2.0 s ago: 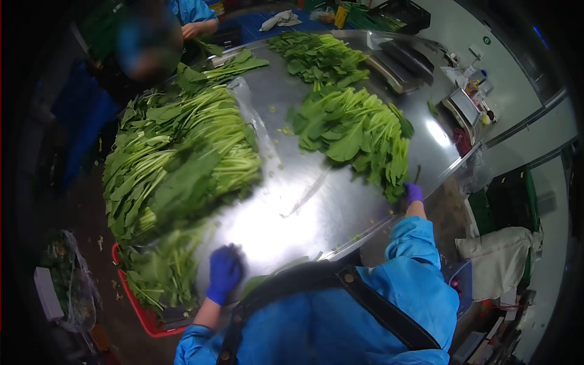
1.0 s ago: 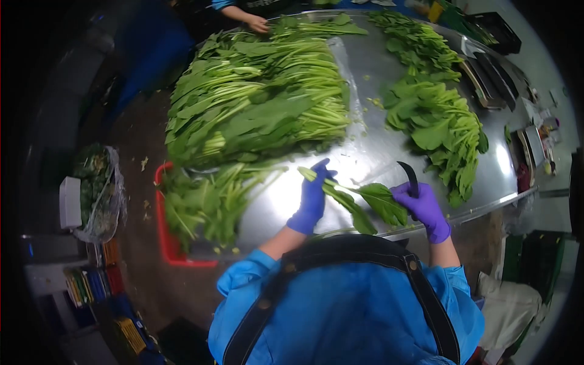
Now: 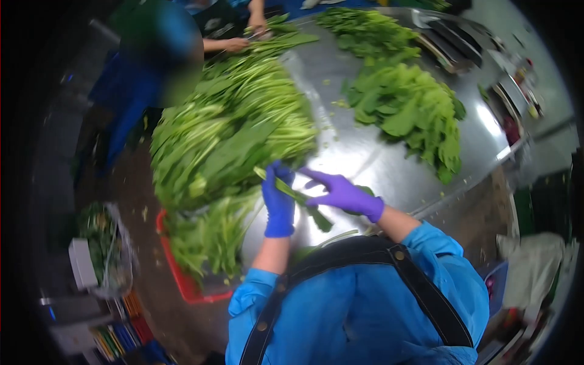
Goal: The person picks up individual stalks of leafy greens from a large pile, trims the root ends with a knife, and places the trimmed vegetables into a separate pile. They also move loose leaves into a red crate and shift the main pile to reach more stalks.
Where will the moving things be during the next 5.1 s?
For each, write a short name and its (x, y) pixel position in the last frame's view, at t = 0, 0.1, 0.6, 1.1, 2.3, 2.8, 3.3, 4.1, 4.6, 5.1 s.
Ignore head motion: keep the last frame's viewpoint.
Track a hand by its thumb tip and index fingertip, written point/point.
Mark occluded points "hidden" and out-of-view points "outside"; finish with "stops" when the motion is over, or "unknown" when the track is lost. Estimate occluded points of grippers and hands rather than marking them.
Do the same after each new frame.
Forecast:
curved knife with wooden handle: (312, 174) (329, 175) (346, 155) (360, 140) (367, 150) (363, 151) (365, 151) (363, 162) (355, 178) (333, 185)
single stalk of greens: (297, 195) (321, 187) (440, 141) hidden hidden hidden hidden hidden hidden hidden
loose broad green leaf: (363, 193) (363, 193) (363, 193) (243, 199) (256, 195) (256, 195) (256, 195) hidden hidden hidden
large handful of leafy greens: (196, 141) (196, 141) (196, 141) (196, 141) (186, 137) (186, 135) (178, 134) (269, 212) (276, 210) (283, 208)
left hand: (268, 170)/(278, 163) (292, 159)/(295, 149) (317, 207)/(317, 194) (210, 202)/(205, 192) (192, 164)/(181, 121) (190, 155)/(180, 120) (172, 139)/(175, 116) (299, 215)/(277, 192) (319, 190)/(317, 182) (326, 197)/(324, 190)
right hand: (314, 199)/(309, 169) (321, 190)/(317, 165) (441, 123)/(449, 118) (355, 152)/(354, 148) (364, 157)/(362, 155) (358, 158)/(358, 156) (362, 159)/(361, 157) (358, 172)/(357, 170) (352, 188)/(350, 185) (341, 190)/(330, 175)

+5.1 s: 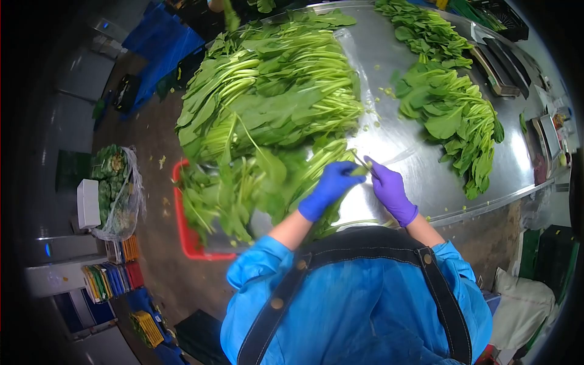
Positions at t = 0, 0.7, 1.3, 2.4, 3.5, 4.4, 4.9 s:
curved knife with wooden handle: (370, 168) (389, 168) (386, 172) (374, 169) (402, 162) (369, 161) (374, 163)
bunch of long pale-stemmed greens: (333, 199) (308, 184) (308, 189) (332, 201) (335, 209) (323, 198) (321, 200)
left hand: (361, 179)/(359, 171) (293, 137)/(306, 130) (330, 152)/(328, 147) (359, 189)/(356, 175) (373, 194)/(371, 186) (351, 161)/(345, 155) (351, 173)/(345, 164)
right hand: (376, 175)/(369, 157) (389, 177)/(385, 172) (384, 180)/(381, 176) (378, 176)/(371, 160) (389, 164)/(383, 165) (360, 161)/(357, 162) (363, 166)/(355, 163)

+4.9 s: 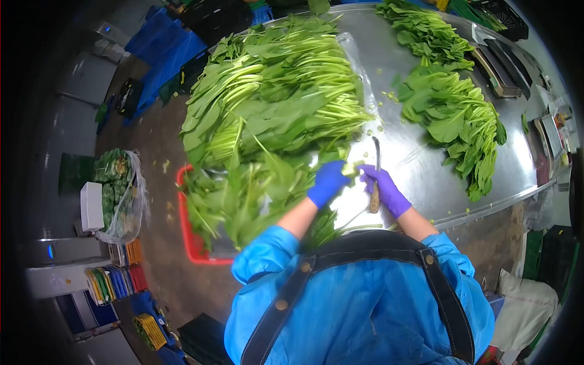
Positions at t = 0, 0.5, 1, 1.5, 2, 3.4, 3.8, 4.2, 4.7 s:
curved knife with wooden handle: (378, 168) (380, 163) (379, 168) (391, 177) (394, 178) (407, 182) (429, 177) (404, 168) (366, 178)
bunch of long pale-stemmed greens: (326, 205) (328, 204) (339, 205) (340, 209) (340, 214) (312, 193) (320, 161) (335, 161) (353, 168)
left hand: (355, 178)/(349, 169) (359, 181)/(357, 167) (367, 181)/(365, 169) (366, 189)/(362, 177) (366, 200)/(368, 178) (301, 168)/(304, 149) (285, 131)/(287, 115) (310, 129)/(311, 115) (330, 142)/(333, 130)
right hand: (368, 171)/(359, 168) (369, 169)/(367, 165) (381, 174)/(376, 158) (374, 186)/(371, 180) (375, 187)/(373, 180) (393, 183)/(385, 180) (421, 171)/(410, 168) (385, 169)/(382, 158) (353, 196)/(357, 167)

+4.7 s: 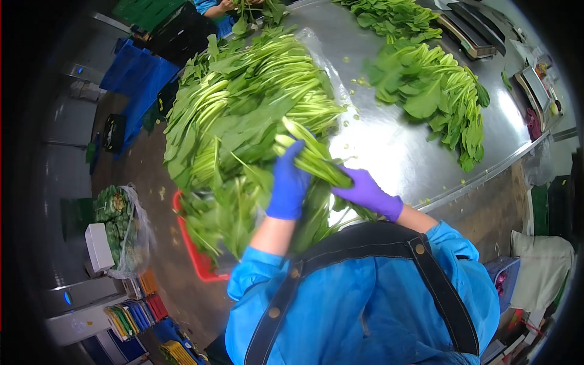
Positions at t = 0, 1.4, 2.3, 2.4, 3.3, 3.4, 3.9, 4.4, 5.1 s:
curved knife with wooden handle: (345, 172) (390, 147) (379, 169) (374, 173) (372, 173) (381, 168) (369, 185) (377, 166) (376, 166)
bunch of long pale-stemmed greens: (324, 167) (451, 111) stops
small bunch of leafy stalks: hidden hidden (333, 201) (332, 201) (338, 204) (338, 206) (335, 213) (315, 207) (309, 209)
left hand: (300, 144)/(301, 132) (332, 196)/(329, 187) (347, 192)/(348, 181) (352, 191)/(352, 182) (350, 193)/(345, 184) (348, 191)/(336, 174) (351, 198)/(353, 183) (315, 173)/(325, 165) (322, 165)/(320, 161)
right hand: (335, 192)/(335, 162) (378, 153)/(375, 145) (372, 174)/(368, 166) (369, 177)/(364, 167) (359, 183)/(358, 183) (364, 182)/(366, 186) (362, 193)/(353, 185) (365, 174)/(354, 169) (365, 174)/(359, 168)

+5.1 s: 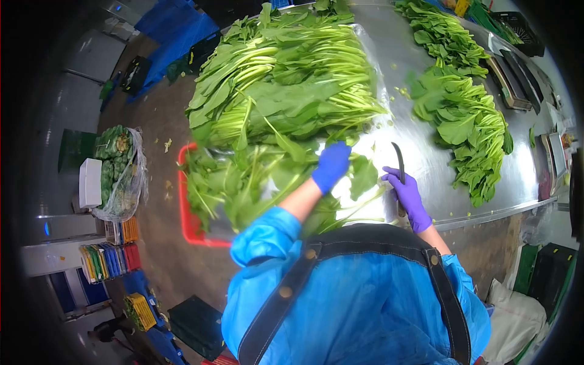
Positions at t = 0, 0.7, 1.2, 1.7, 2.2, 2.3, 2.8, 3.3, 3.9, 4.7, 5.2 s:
curved knife with wooden handle: (401, 173) (381, 165) (390, 179) (388, 185) (400, 175) (399, 173) (401, 164) (402, 163) (380, 179) (380, 183) (388, 176)
small bunch of leafy stalks: (324, 196) (329, 199) (333, 208) (342, 211) (312, 211) (297, 202) (341, 162) (348, 164) (336, 205) (331, 208) (319, 214)
left hand: (349, 157)/(347, 153) (358, 173)/(357, 166) (358, 189)/(361, 183) (359, 193)/(361, 175) (344, 179)/(347, 169) (332, 163)/(332, 155) (348, 141)/(348, 140) (350, 144)/(352, 134) (349, 199)/(360, 183) (354, 204)/(355, 186) (337, 207)/(334, 194)
right hand: (390, 178)/(385, 170) (380, 167)/(375, 150) (378, 183)/(372, 175) (370, 194)/(370, 194) (383, 183)/(382, 179) (392, 179)/(397, 168) (391, 172)/(395, 155) (391, 168)/(391, 153) (362, 186)/(360, 170) (364, 196)/(357, 175) (381, 186)/(377, 167)

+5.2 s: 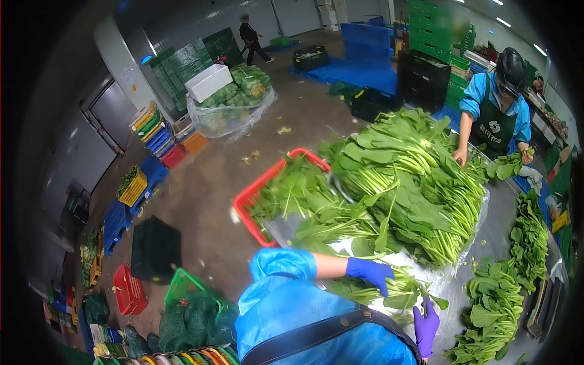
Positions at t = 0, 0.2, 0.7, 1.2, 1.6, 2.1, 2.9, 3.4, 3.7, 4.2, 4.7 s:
curved knife with wooden handle: (425, 308) (425, 306) (426, 306) (415, 303) (417, 316) (449, 308) (461, 301) (497, 342) (481, 333) (441, 309) (428, 315)
small bunch of leafy stalks: (367, 292) (376, 297) (378, 292) (384, 293) (377, 264) (397, 234) (440, 297) (498, 337) (503, 319) stops
left hand: (384, 298)/(387, 290) (401, 305)/(406, 296) (404, 301)/(410, 289) (408, 301)/(411, 291) (404, 243)/(408, 239) (405, 213)/(411, 202) (422, 279)/(433, 267) (407, 275)/(413, 273) (405, 290)/(410, 278) (397, 290)/(406, 277) (396, 287)/(405, 275)
right hand: (415, 311)/(424, 297) (412, 301)/(417, 292) (416, 299)/(415, 299) (414, 303)/(416, 298) (411, 321)/(409, 318) (439, 301)/(444, 292) (444, 301)/(447, 290) (505, 329)/(506, 335) (507, 309)/(518, 311) (431, 306)/(425, 299) (420, 312)/(408, 305)

